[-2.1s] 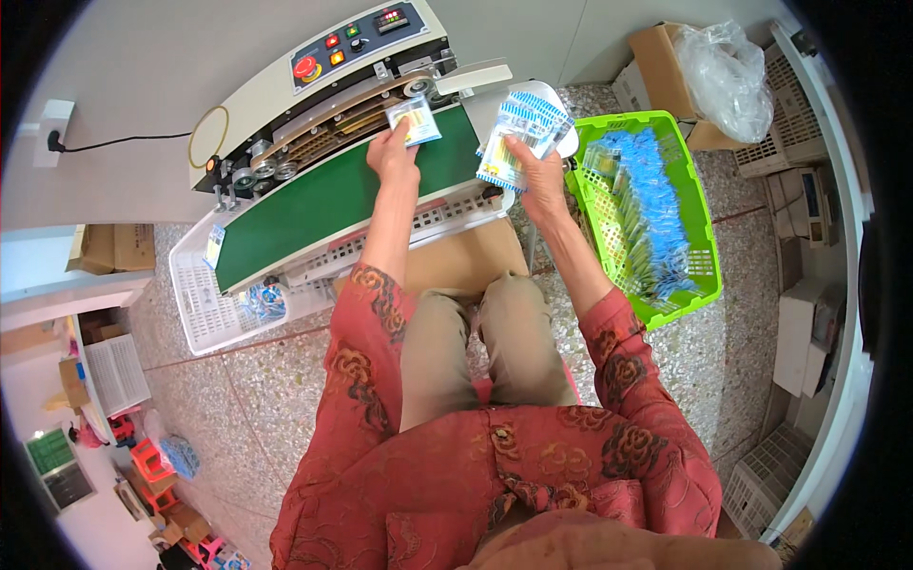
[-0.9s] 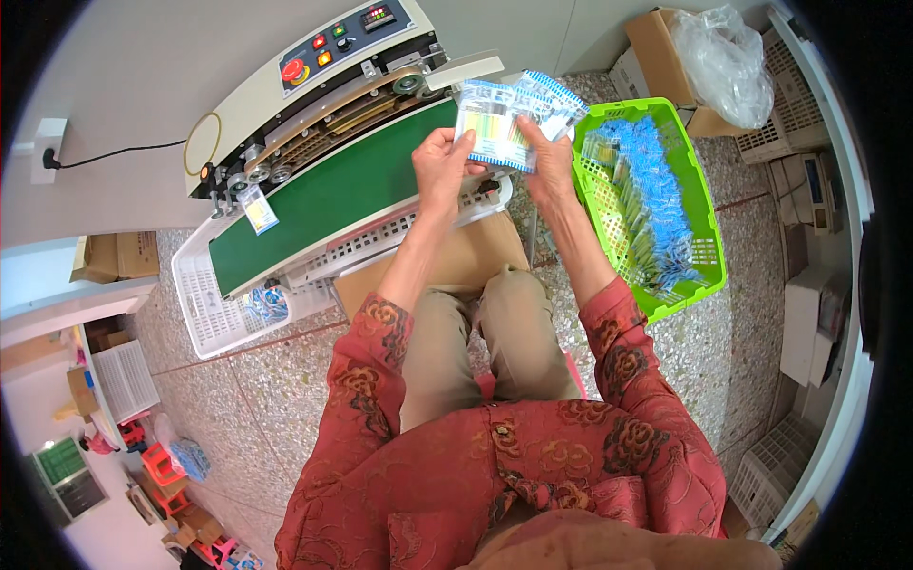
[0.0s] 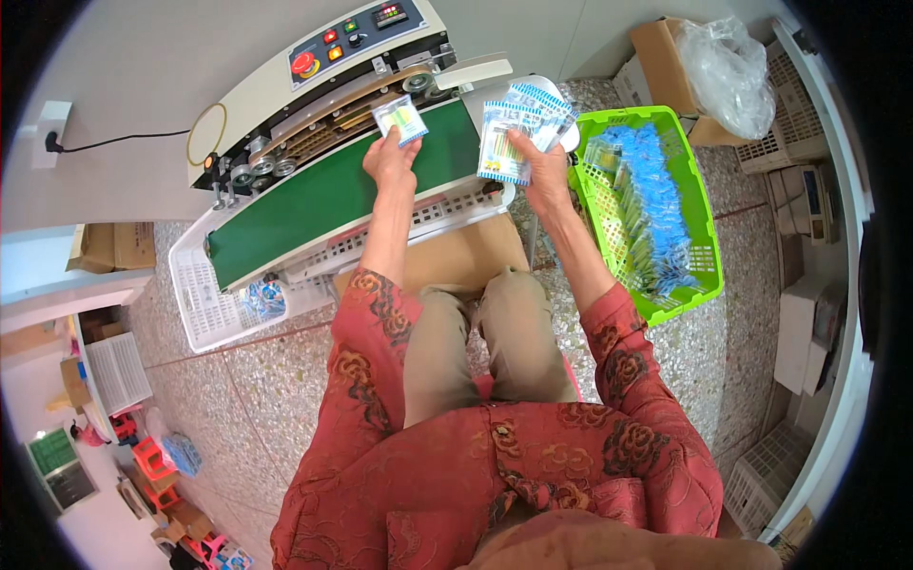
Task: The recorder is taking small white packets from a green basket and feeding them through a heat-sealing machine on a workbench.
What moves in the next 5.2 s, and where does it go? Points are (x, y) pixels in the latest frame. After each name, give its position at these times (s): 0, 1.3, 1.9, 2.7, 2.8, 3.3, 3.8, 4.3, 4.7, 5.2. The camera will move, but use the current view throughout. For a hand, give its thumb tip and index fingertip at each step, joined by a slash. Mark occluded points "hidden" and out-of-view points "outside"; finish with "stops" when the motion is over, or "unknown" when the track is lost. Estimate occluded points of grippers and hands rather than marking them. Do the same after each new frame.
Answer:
stack of white and blue packets: (522, 131) (549, 115) (557, 122) (517, 129) (516, 130) (560, 111) (558, 114) (509, 126) (506, 122) (531, 117)
small white packet: (399, 120) (244, 209) (244, 209) hidden hidden hidden hidden hidden hidden hidden
small white packet: hidden (529, 125) (473, 94) (372, 133) (241, 219) (241, 219) (241, 219) (241, 219) hidden hidden
small white packet: hidden hidden hidden hidden hidden (491, 120) (444, 100) (367, 133) (314, 167) (314, 167)
left hand: (391, 126)/(393, 132) (490, 136)/(499, 141) (451, 104)/(460, 108) (375, 136)/(396, 140) (407, 136)/(427, 146) (481, 137)/(478, 139) (440, 112)/(437, 116) (369, 135)/(372, 140) (478, 137)/(464, 138) (478, 130)/(472, 130)
right hand: (509, 135)/(515, 119) (522, 126)/(531, 110) (543, 126)/(553, 110) (500, 138)/(506, 119) (497, 138)/(503, 120) (547, 117)/(555, 105) (546, 121)/(553, 108) (497, 139)/(500, 125) (506, 127)/(498, 121) (515, 125)/(513, 116)

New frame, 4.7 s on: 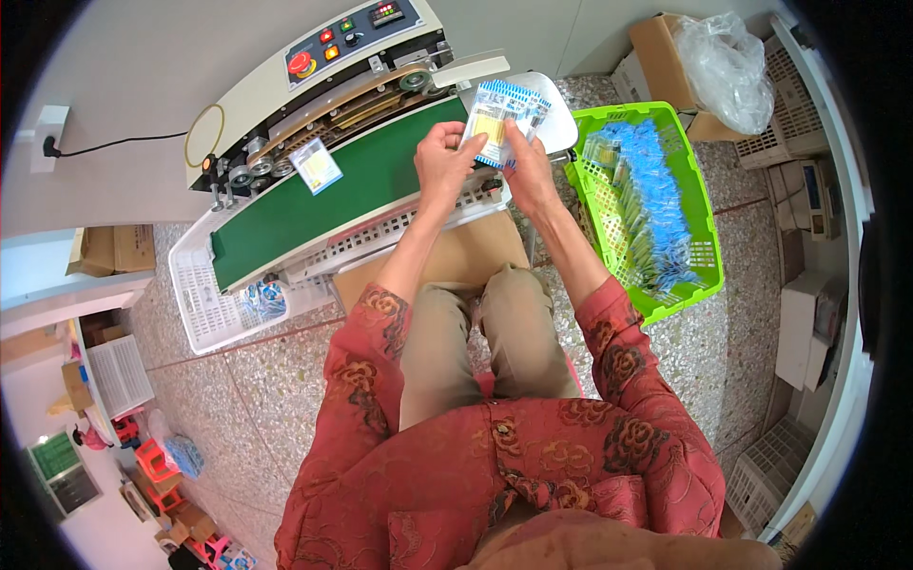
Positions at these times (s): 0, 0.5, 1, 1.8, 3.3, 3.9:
stack of white and blue packets: (508, 120) (534, 114) (553, 115) (519, 120) (525, 122) (491, 122)
small white packet: (491, 125) (495, 122) (465, 95) (370, 134) (232, 229) hidden
small white packet: hidden hidden hidden hidden (428, 109) (335, 153)
left hand: (480, 135)/(466, 135) (480, 128)/(474, 127) (462, 106)/(453, 102) (392, 143)/(391, 146) (418, 113)/(409, 116) (447, 136)/(437, 135)
right hand: (508, 125)/(500, 119) (517, 123)/(515, 114) (533, 126)/(534, 112) (501, 134)/(496, 122) (518, 125)/(515, 117) (483, 125)/(475, 121)

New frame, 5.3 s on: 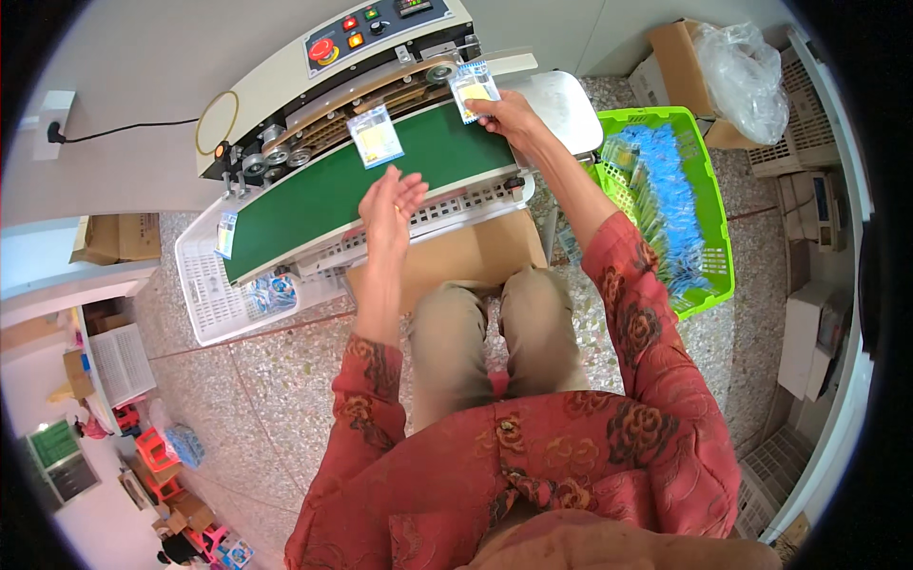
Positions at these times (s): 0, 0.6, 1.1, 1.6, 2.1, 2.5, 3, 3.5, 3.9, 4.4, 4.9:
stack of white and blue packets: hidden hidden hidden hidden hidden hidden hidden hidden (678, 269) (653, 268) (557, 330)
small white packet: (474, 90) (437, 157) (437, 157) (437, 157) (437, 157) hidden hidden hidden hidden hidden hidden
left hand: (390, 171)/(397, 173) (447, 255)/(445, 246) (450, 240)/(449, 235) (444, 247)/(445, 244) (446, 245)/(450, 240) (452, 248)/(455, 244) (455, 245)/(456, 241) (453, 246)/(456, 243) (456, 244)/(458, 239) (585, 290)/(585, 233) (567, 361)/(574, 308)
right hand: (462, 105)/(467, 105) (498, 183)/(490, 172) (658, 264)/(663, 256) (632, 177)/(636, 155) (689, 271)/(687, 254) (683, 285)/(674, 269) (675, 287)/(670, 279) (670, 287)/(668, 285) (680, 285)/(680, 284) (669, 281)/(683, 269) (577, 352)/(577, 312)

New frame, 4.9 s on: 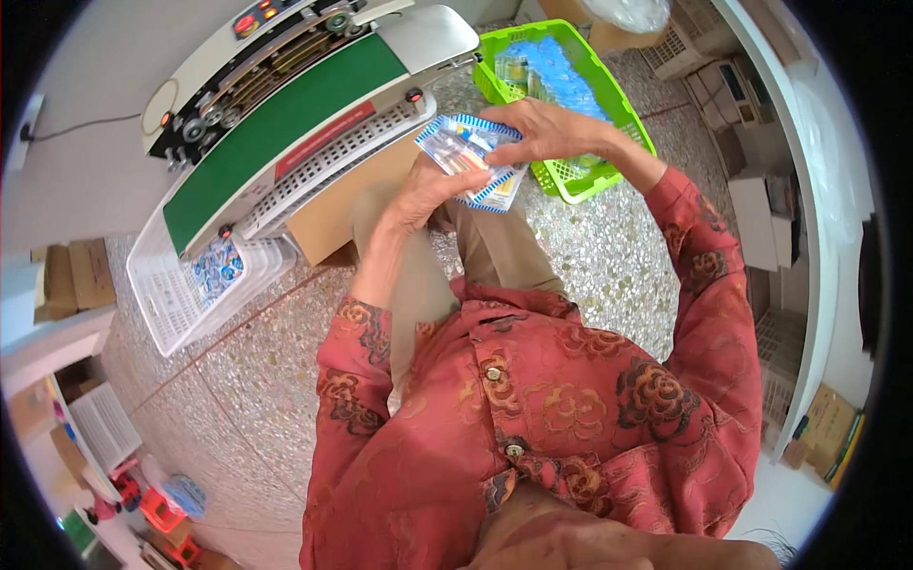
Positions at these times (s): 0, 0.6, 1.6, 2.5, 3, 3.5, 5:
stack of white and blue packets: (472, 160) (454, 186) (395, 146) (385, 75) (358, 82) (358, 87) (368, 82)
small white packet: hidden (439, 241) (432, 147) (414, 42) (417, 6) (413, 18) (332, 36)
left hand: (489, 179)/(483, 143) (463, 202)/(458, 175) (414, 155)/(402, 130) (413, 84)/(395, 75) (368, 84)/(350, 79) (371, 89)/(354, 83) (382, 84)/(367, 77)
right hand: (496, 168)/(487, 146) (439, 140)/(432, 136) (454, 128)/(444, 114) (437, 83)/(436, 77) (432, 43)/(432, 35) (431, 55)/(433, 58) (352, 53)/(354, 57)

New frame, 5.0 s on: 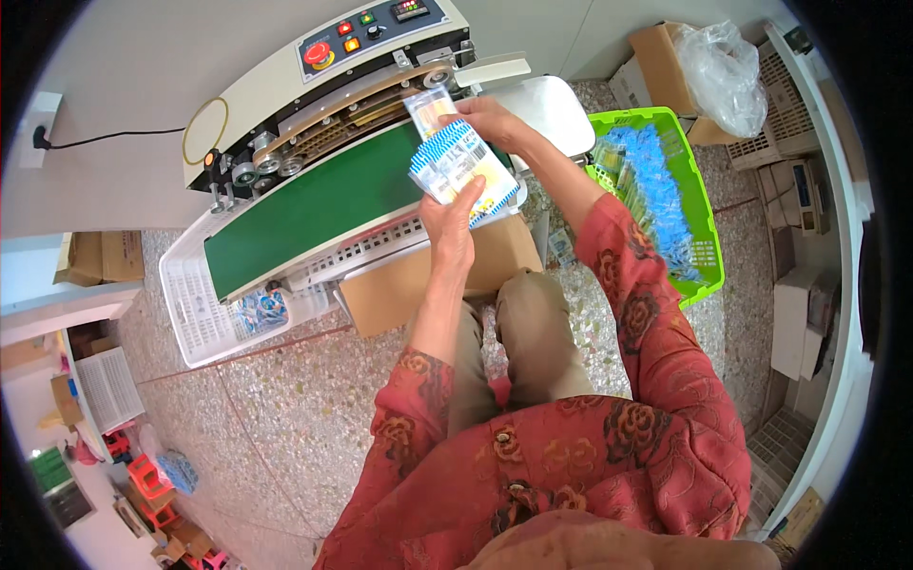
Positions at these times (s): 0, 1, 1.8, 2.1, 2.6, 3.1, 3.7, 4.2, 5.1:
stack of white and blue packets: (462, 172) hidden (455, 169) (466, 169) (463, 171) (451, 170) (447, 169) stops
small white packet: (431, 111) (219, 254) (219, 254) (219, 254) hidden hidden hidden hidden hidden
small white packet: hidden (476, 96) (377, 136) (377, 136) (377, 136) (377, 136) hidden hidden hidden
small white packet: hidden hidden hidden hidden (502, 143) (500, 94) (436, 108) (354, 150) (354, 150)
right hand: (443, 116)/(444, 118) (492, 95)/(492, 96) (479, 133)/(481, 122) (492, 154)/(494, 152) (516, 135)/(513, 133) (499, 104)/(498, 105) (443, 111)/(444, 112) (484, 187)/(496, 175) (512, 121)/(512, 119)

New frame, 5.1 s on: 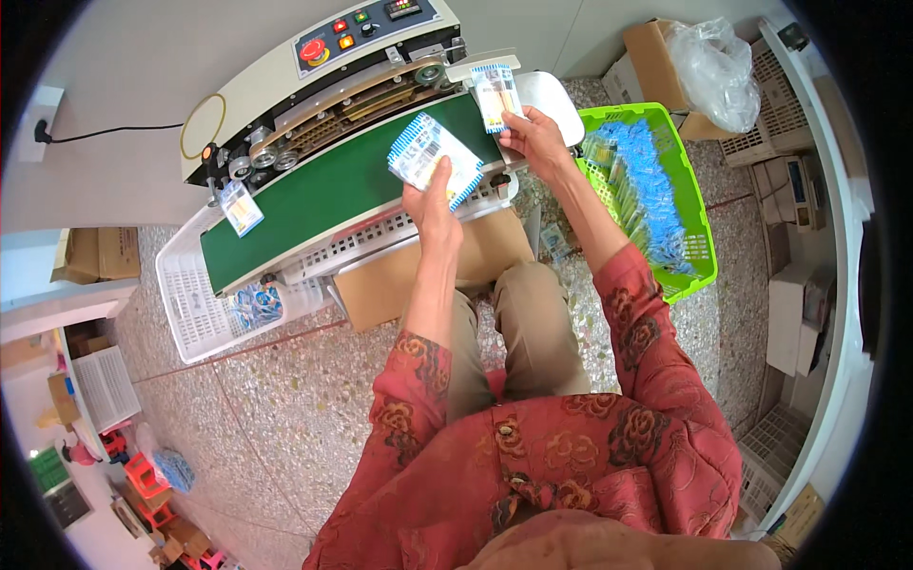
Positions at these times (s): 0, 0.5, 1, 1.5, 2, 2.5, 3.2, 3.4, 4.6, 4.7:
small white packet: (495, 97) (462, 92) (384, 122) (384, 122) (384, 122) (384, 122) hidden hidden hidden hidden
small white packet: hidden hidden hidden (467, 117) (472, 92) (424, 106) (301, 172) (301, 172) hidden hidden
small white packet: hidden hidden hidden hidden hidden hidden (465, 128) (467, 129) (345, 147) (345, 147)
left hand: (445, 162)/(426, 150) (442, 161)/(425, 151) (447, 161)/(426, 149) (455, 161)/(440, 147) (449, 162)/(434, 152) (448, 162)/(436, 152) (452, 160)/(446, 149) (453, 161)/(447, 150) (445, 157)/(440, 150) (449, 157)/(448, 150)
right hand: (502, 116)/(502, 114) (468, 104)/(468, 100) (461, 119)/(457, 114) (482, 125)/(478, 123) (474, 99)/(471, 102) (434, 106)/(432, 110) (487, 136)/(479, 135) (481, 138)/(475, 136) (466, 166)/(463, 156) (471, 169)/(470, 162)

